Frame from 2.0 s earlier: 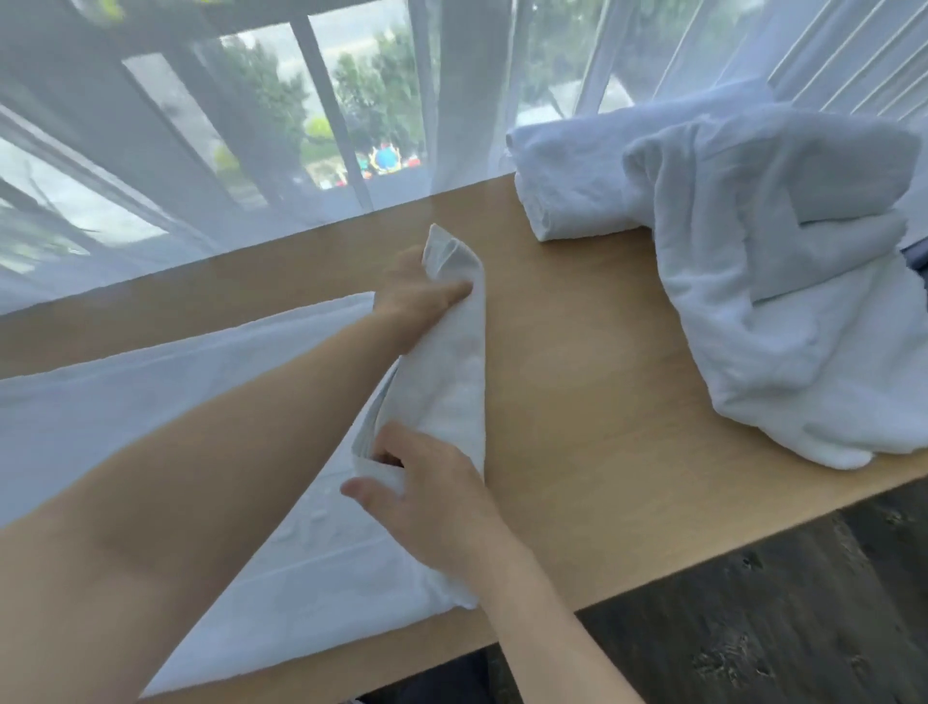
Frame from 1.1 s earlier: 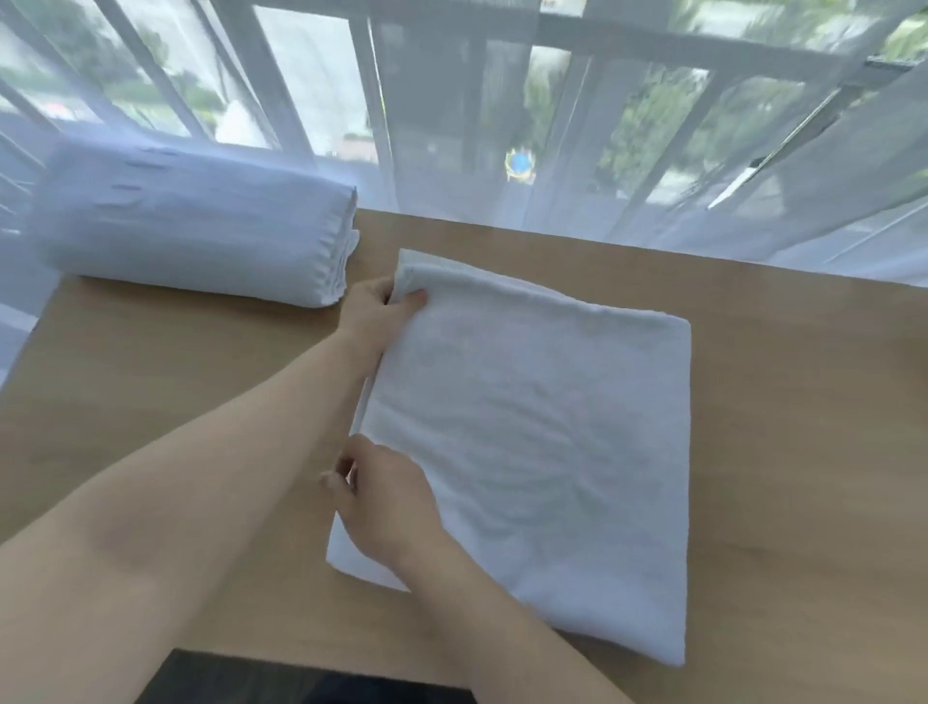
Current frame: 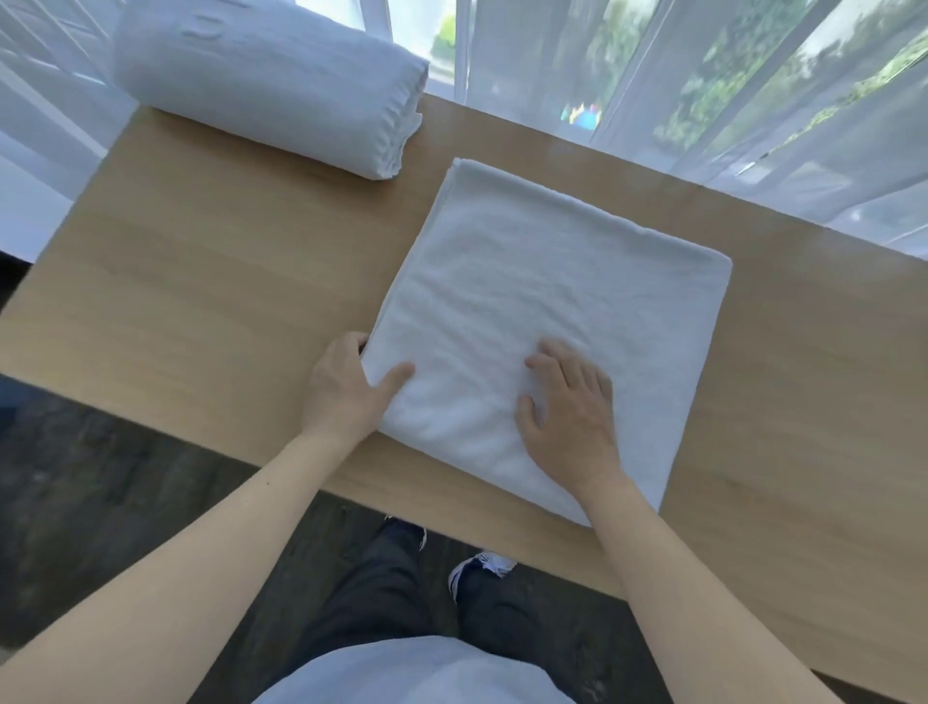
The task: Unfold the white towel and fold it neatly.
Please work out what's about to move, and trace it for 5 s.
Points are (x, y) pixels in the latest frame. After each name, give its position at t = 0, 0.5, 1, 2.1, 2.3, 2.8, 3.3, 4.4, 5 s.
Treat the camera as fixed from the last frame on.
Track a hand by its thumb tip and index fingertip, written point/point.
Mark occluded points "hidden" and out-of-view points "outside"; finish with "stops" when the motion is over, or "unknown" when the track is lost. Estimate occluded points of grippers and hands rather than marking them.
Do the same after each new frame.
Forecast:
white towel: (544, 334) (549, 341) (583, 337) (543, 351) (548, 340) (551, 339) (549, 347) stops
left hand: (412, 363)/(378, 349) (400, 376)/(339, 354) (441, 299)/(419, 279) (517, 352)/(510, 290) (517, 350)/(509, 291) (514, 352)/(523, 307) (560, 212)/(560, 180) (466, 483)/(500, 417) (373, 427)/(414, 388)
right hand: (528, 398)/(532, 366) (560, 414)/(578, 365) (531, 410)/(578, 372) (679, 259)/(710, 243) (563, 301)/(588, 256) (555, 380)/(592, 343) (564, 375)/(597, 337) (518, 450)/(544, 397) (545, 486)/(553, 417)

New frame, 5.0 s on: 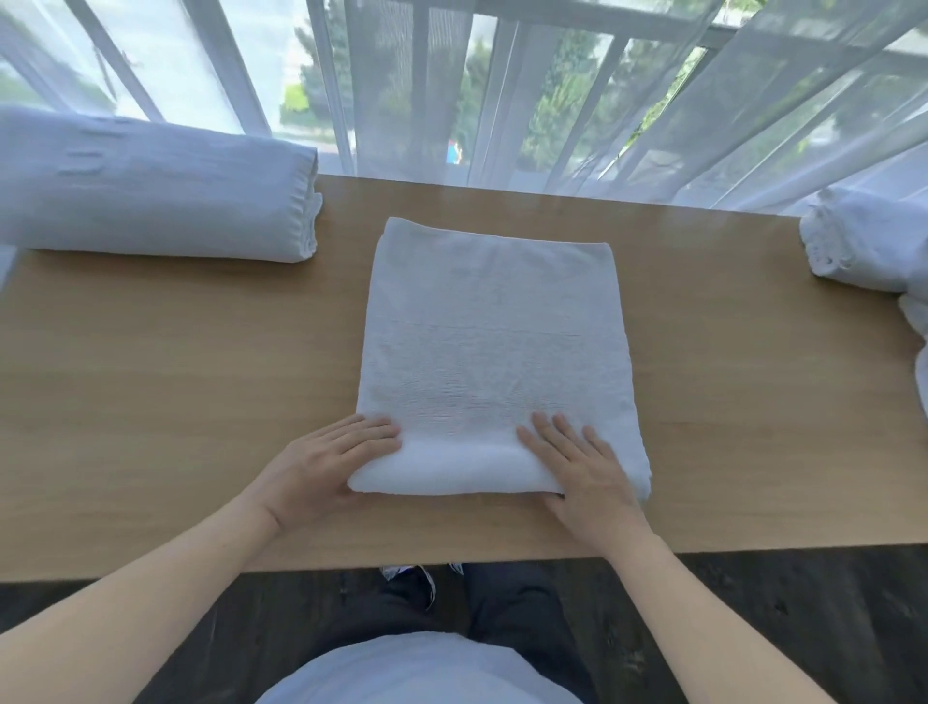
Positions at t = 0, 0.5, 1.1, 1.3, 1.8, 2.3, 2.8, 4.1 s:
white towel: (497, 363) (510, 321) (543, 244) (539, 231) (521, 250) (507, 296) (479, 328) (475, 341)
left hand: (368, 489)/(397, 439) (391, 331)/(394, 329) (398, 181)/(408, 216) (414, 223)/(409, 234) (414, 215)/(401, 244) (379, 270)/(377, 289) (345, 316)/(342, 363) (361, 285)/(343, 345)
right hand: (537, 484)/(525, 421) (569, 398)/(566, 381) (627, 256)/(610, 271) (634, 226)/(618, 247) (602, 225)/(607, 261) (582, 274)/(589, 296) (586, 277)/(587, 287) (570, 289)/(588, 326)

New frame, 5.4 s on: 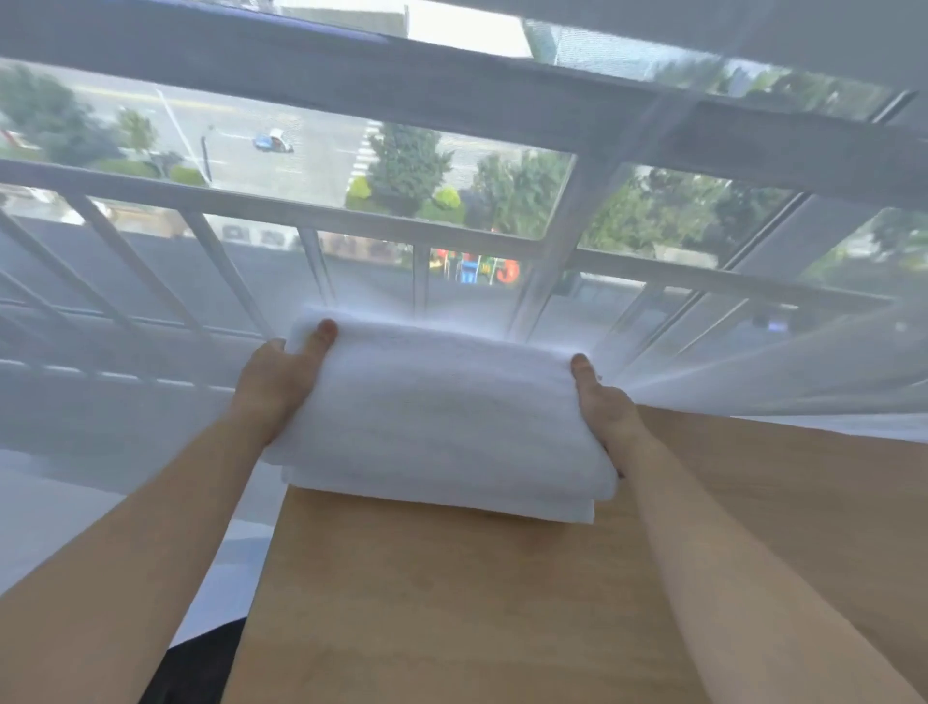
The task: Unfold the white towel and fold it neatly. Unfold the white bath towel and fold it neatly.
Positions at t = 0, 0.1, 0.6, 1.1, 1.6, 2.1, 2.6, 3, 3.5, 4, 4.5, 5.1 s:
white towel: (442, 414) (444, 414) (452, 409) (460, 418) (477, 453) (719, 539) stops
left hand: (324, 318)/(296, 355) (326, 324)/(290, 338) (448, 365)/(440, 320) (401, 351)/(385, 309) (655, 470)/(623, 408) outside outside outside outside outside outside outside
right hand: (578, 353)/(573, 397) (581, 351)/(581, 395) (480, 378)/(489, 346) (537, 385)/(548, 357) (731, 487)/(697, 492) outside outside outside outside outside outside outside

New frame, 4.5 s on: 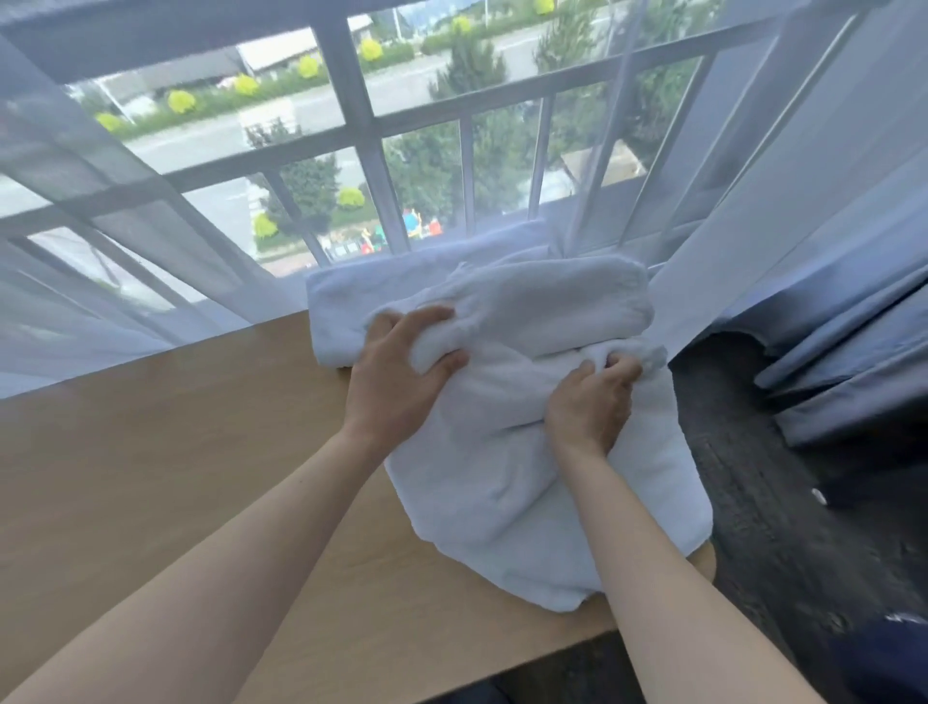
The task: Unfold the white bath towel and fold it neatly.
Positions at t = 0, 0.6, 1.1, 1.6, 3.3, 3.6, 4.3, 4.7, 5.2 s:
white bath towel with embossed lettering: (529, 414) (263, 517) outside (49, 628) outside outside outside outside outside
left hand: (464, 349)/(446, 307) outside outside outside unknown
right hand: (594, 362)/(608, 360) (271, 491)/(281, 472) outside outside outside outside outside outside outside

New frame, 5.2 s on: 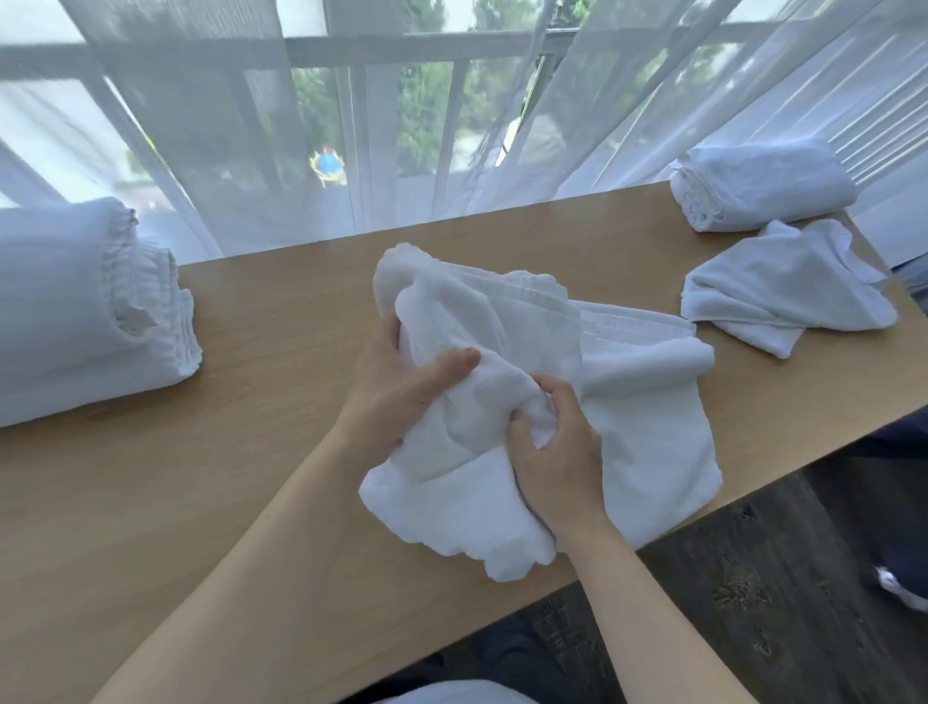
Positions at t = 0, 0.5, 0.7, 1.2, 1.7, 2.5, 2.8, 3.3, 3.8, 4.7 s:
white bath towel with embossed lettering: (539, 406) (510, 429) (501, 429) (474, 443) (436, 444) (325, 478) (325, 532) (238, 568) (219, 601) (213, 610)
left hand: (477, 351)/(443, 316) (291, 450)/(295, 490) (320, 505)/(409, 594) (349, 434)/(349, 402) (216, 494)/(240, 483) (108, 594)/(132, 572) outside/(115, 701) outside outside outside
right hand: (514, 408)/(523, 382) (481, 415)/(478, 404) (472, 411)/(467, 402) (486, 392)/(498, 340) (374, 399)/(370, 385) (238, 408)/(302, 400) (229, 424)/(320, 439) (150, 431)/(114, 415) (76, 452)/(34, 435) (56, 496)/(43, 483)

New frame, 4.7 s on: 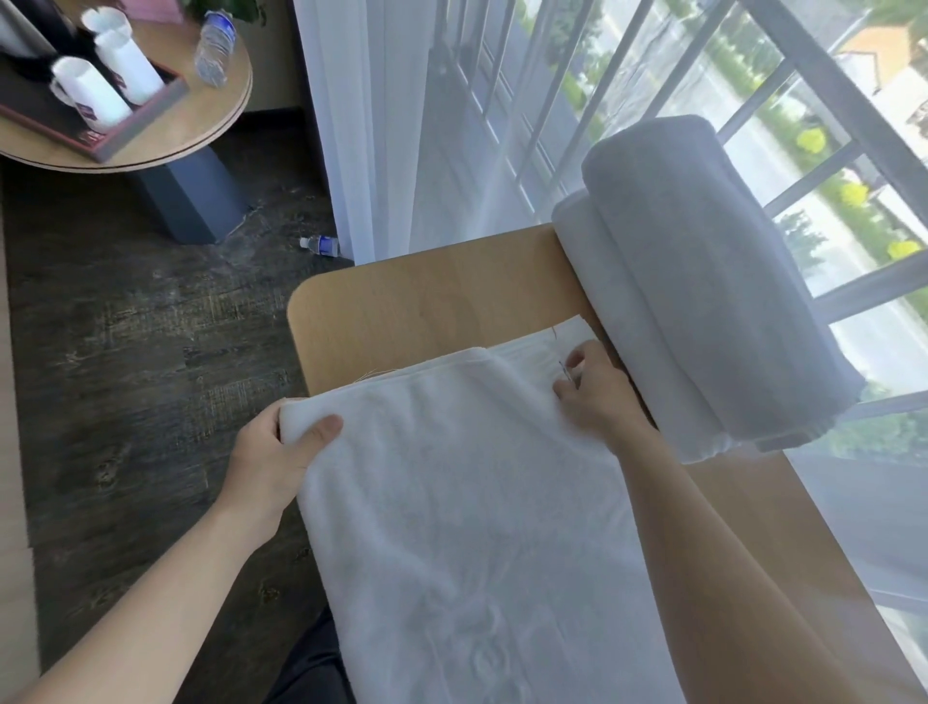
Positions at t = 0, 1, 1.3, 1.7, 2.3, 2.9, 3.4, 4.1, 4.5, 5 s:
white bath towel with embossed lettering: (486, 537) (477, 526) (479, 511) (477, 497) (478, 499) (537, 575) (550, 628) outside outside outside
left hand: (340, 415)/(330, 407) (349, 402)/(295, 421) (362, 390)/(293, 415) (364, 375)/(308, 397) (363, 371)/(316, 401) (473, 469)/(481, 409) (667, 679)/(669, 591) outside outside outside
right hand: (563, 378)/(572, 368) (588, 340)/(589, 341) (591, 338)/(606, 336) (589, 328)/(611, 334) (595, 335)/(607, 337) (542, 435)/(578, 403) (730, 685)/(762, 661) outside outside outside

